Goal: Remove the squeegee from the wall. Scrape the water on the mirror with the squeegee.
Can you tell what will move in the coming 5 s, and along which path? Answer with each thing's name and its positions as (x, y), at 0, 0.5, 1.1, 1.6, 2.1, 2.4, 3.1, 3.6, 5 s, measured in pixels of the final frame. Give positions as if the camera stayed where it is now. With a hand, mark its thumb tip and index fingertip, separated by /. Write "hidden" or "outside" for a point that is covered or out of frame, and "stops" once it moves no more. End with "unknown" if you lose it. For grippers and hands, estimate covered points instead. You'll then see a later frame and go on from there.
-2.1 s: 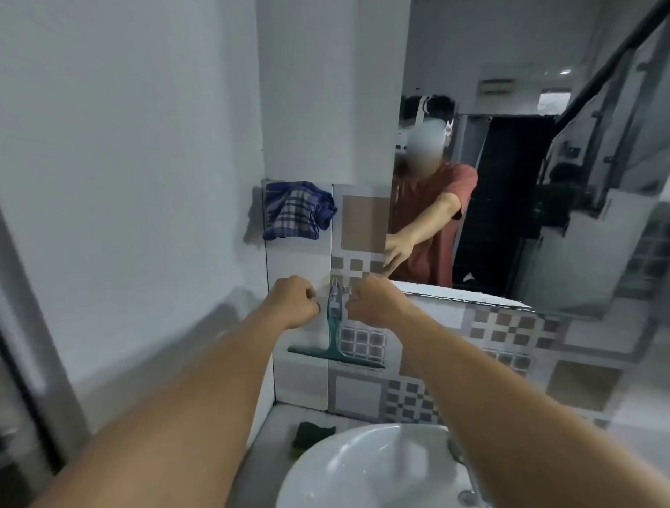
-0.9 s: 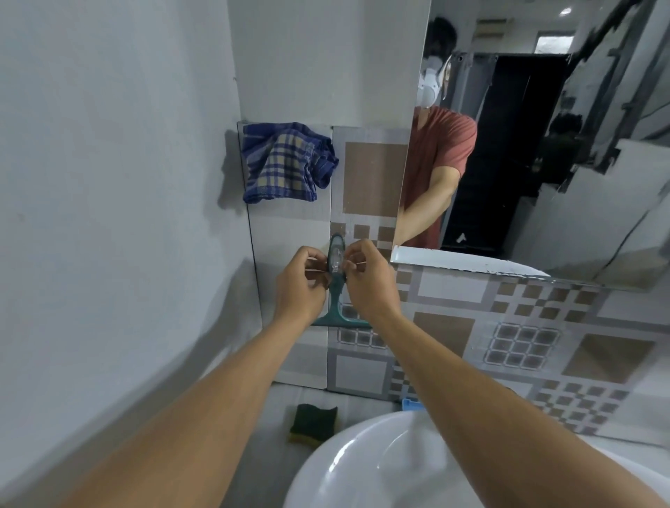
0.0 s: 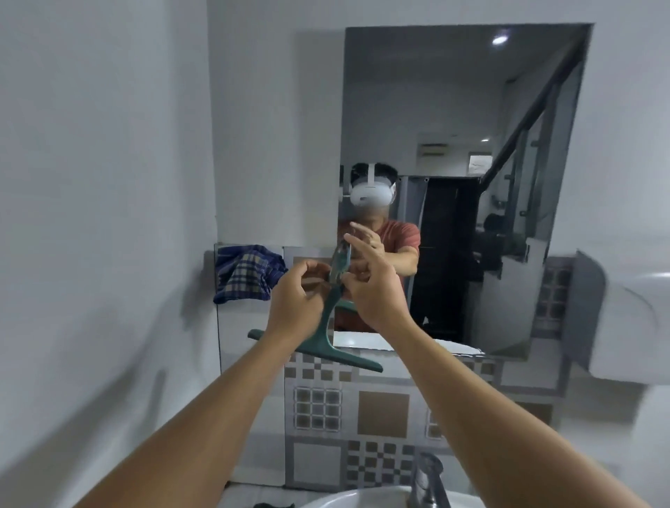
teal squeegee: (325, 319) (365, 278) (388, 208) (398, 156) (396, 116) (391, 103) (395, 94) (441, 95) (537, 121)
left hand: (330, 285)/(328, 272) (379, 274)/(380, 245) (400, 212)/(420, 198) (392, 186)/(395, 163) (389, 236)/(387, 201) (384, 242)/(381, 202) (385, 240)/(383, 201) (376, 220)/(372, 184) (377, 227)/(374, 180)
right hand: (349, 276)/(349, 233) (414, 241)/(433, 208) (440, 212)/(443, 182) (432, 174)/(430, 146) (423, 132)/(424, 113) (416, 107)/(405, 87) (419, 92)/(407, 81) (469, 104)/(460, 87) (556, 147)/(557, 130)

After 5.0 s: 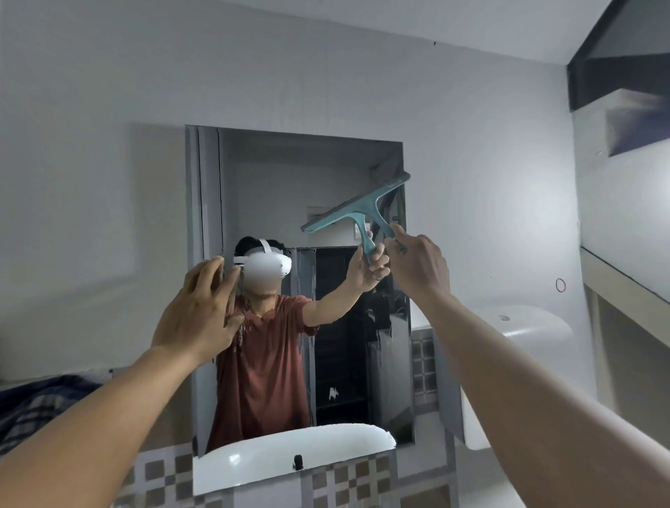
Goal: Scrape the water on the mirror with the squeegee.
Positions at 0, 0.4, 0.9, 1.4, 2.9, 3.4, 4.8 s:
teal squeegee: (376, 214) (372, 233) (365, 251) (335, 268) (280, 286) (307, 287) (374, 275)
left hand: (241, 325)/(232, 272) (234, 338)/(230, 287) (227, 359)/(226, 312) (222, 382)/(229, 332) (223, 394)/(221, 350) (228, 350)/(227, 323) (229, 305)/(235, 254)
right hand: (395, 236)/(394, 220) (385, 256)/(384, 243) (367, 271)/(362, 272) (326, 285)/(321, 293) (300, 308)/(303, 281) (341, 297)/(328, 277) (399, 298)/(392, 280)

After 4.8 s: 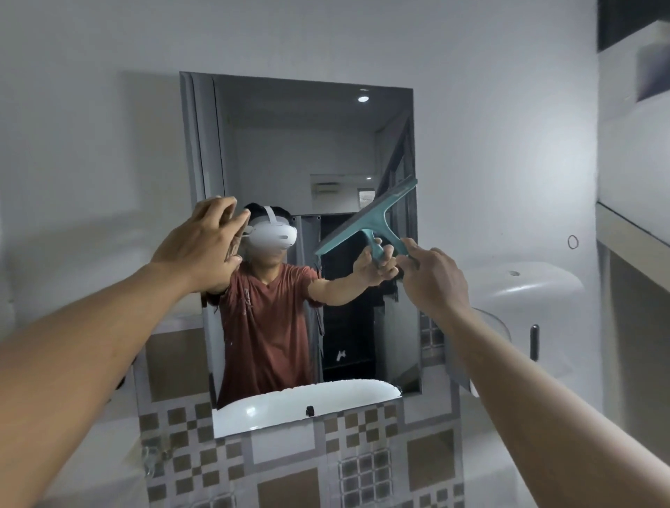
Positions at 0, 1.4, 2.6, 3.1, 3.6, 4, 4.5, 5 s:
teal squeegee: (383, 230) (321, 308) (285, 338) (330, 328) (365, 327) (372, 330) (404, 335) (390, 362)
left hand: (238, 262)/(241, 210) (221, 247)/(228, 209) (225, 273)/(232, 237) (245, 304)/(238, 256) (250, 318)/(245, 265) (249, 319)/(245, 266) (247, 322)/(245, 268) (245, 317)/(246, 264)
right hand: (409, 253)/(401, 236) (307, 330)/(303, 329) (308, 362)/(307, 331) (360, 342)/(350, 318) (395, 340)/(386, 316) (400, 345)/(393, 320) (426, 360)/(423, 340) (394, 393)/(401, 378)

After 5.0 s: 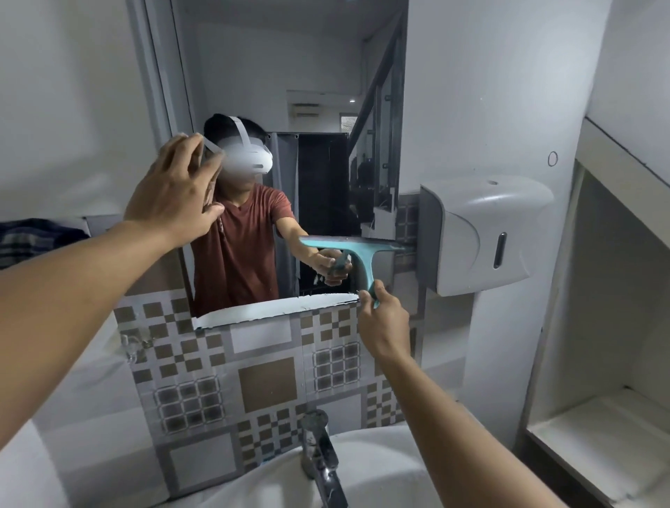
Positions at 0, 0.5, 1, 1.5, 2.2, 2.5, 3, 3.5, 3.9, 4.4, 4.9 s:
teal squeegee: (365, 263) (343, 288) (299, 306) (293, 308) (256, 325) (249, 338) (260, 331) (318, 308) (333, 305) (351, 301) (377, 306)
left hand: (217, 212)/(215, 153) (217, 208)/(213, 152) (216, 209)/(210, 157) (215, 208)/(207, 160) (214, 209)/(207, 162) (213, 209)/(207, 162) (214, 209)/(207, 162) (216, 211)/(209, 163) (245, 254)/(239, 206) (244, 255)/(237, 211) (239, 251)/(237, 210)
right hand: (367, 289)/(375, 278) (328, 310)/(324, 308) (276, 329)/(269, 337) (272, 334)/(265, 341) (238, 361)/(245, 348) (234, 375)/(245, 358) (275, 358)/(279, 331) (351, 328)/(340, 300) (366, 322)/(355, 297) (384, 318)/(375, 294) (397, 329)/(396, 306)

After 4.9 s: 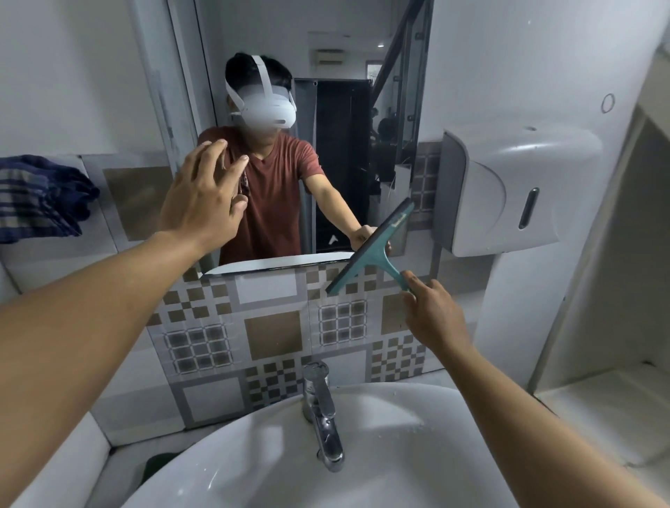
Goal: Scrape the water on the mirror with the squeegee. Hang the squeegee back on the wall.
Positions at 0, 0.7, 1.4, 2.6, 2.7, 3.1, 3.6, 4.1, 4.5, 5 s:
teal squeegee: (385, 264) (335, 285) (253, 295) (271, 308) (270, 303) (245, 303) (158, 309) (100, 378) (103, 343) (131, 337)
left hand: (240, 199)/(236, 154) (219, 182)/(212, 129) (208, 170)/(206, 123) (278, 305)/(297, 294) (288, 300)/(301, 289) (277, 295)/(275, 284) (181, 262)/(170, 230) (112, 329)/(113, 303) (118, 309)/(110, 284) (141, 318)/(131, 296)
right hand: (405, 289)/(406, 266) (323, 302)/(315, 305) (234, 318)/(224, 321) (314, 330)/(312, 298) (319, 322)/(311, 288) (303, 244)/(296, 204) (183, 193)/(178, 168) (124, 298)/(111, 271) (129, 287)/(122, 264) (153, 302)/(142, 277)

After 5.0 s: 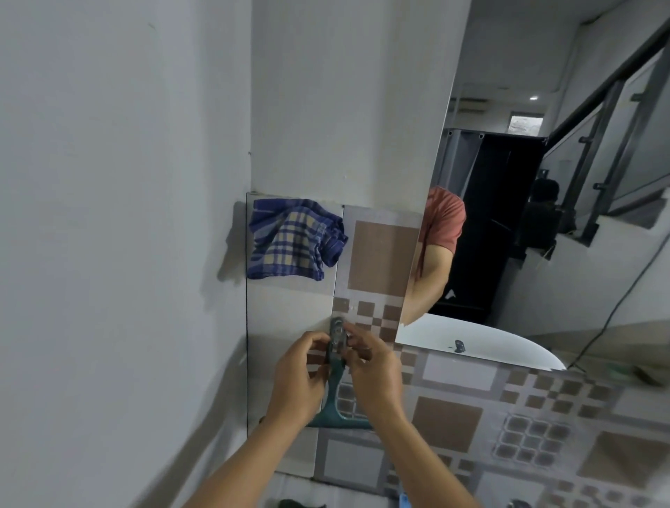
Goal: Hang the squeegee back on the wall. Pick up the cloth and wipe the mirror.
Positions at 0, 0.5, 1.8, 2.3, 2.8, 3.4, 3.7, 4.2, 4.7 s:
teal squeegee: (332, 390) (330, 386) (348, 403) (348, 403) (348, 403) hidden hidden hidden hidden
blue plaid cloth: (295, 239) (295, 239) (301, 237) (338, 232) (545, 227) outside outside outside outside
left hand: (334, 367)/(336, 343) (330, 371)/(333, 349) (279, 195)/(300, 168) (333, 134)/(353, 141) (548, 129)/(567, 123) outside (549, 68)/(550, 50) (522, 196)/(519, 121) (517, 197)/(519, 120)
right hand: (347, 352)/(344, 323) (350, 362)/(342, 331) (342, 202)/(330, 195) (388, 187)/(389, 164) (613, 146)/(632, 131) outside outside outside outside

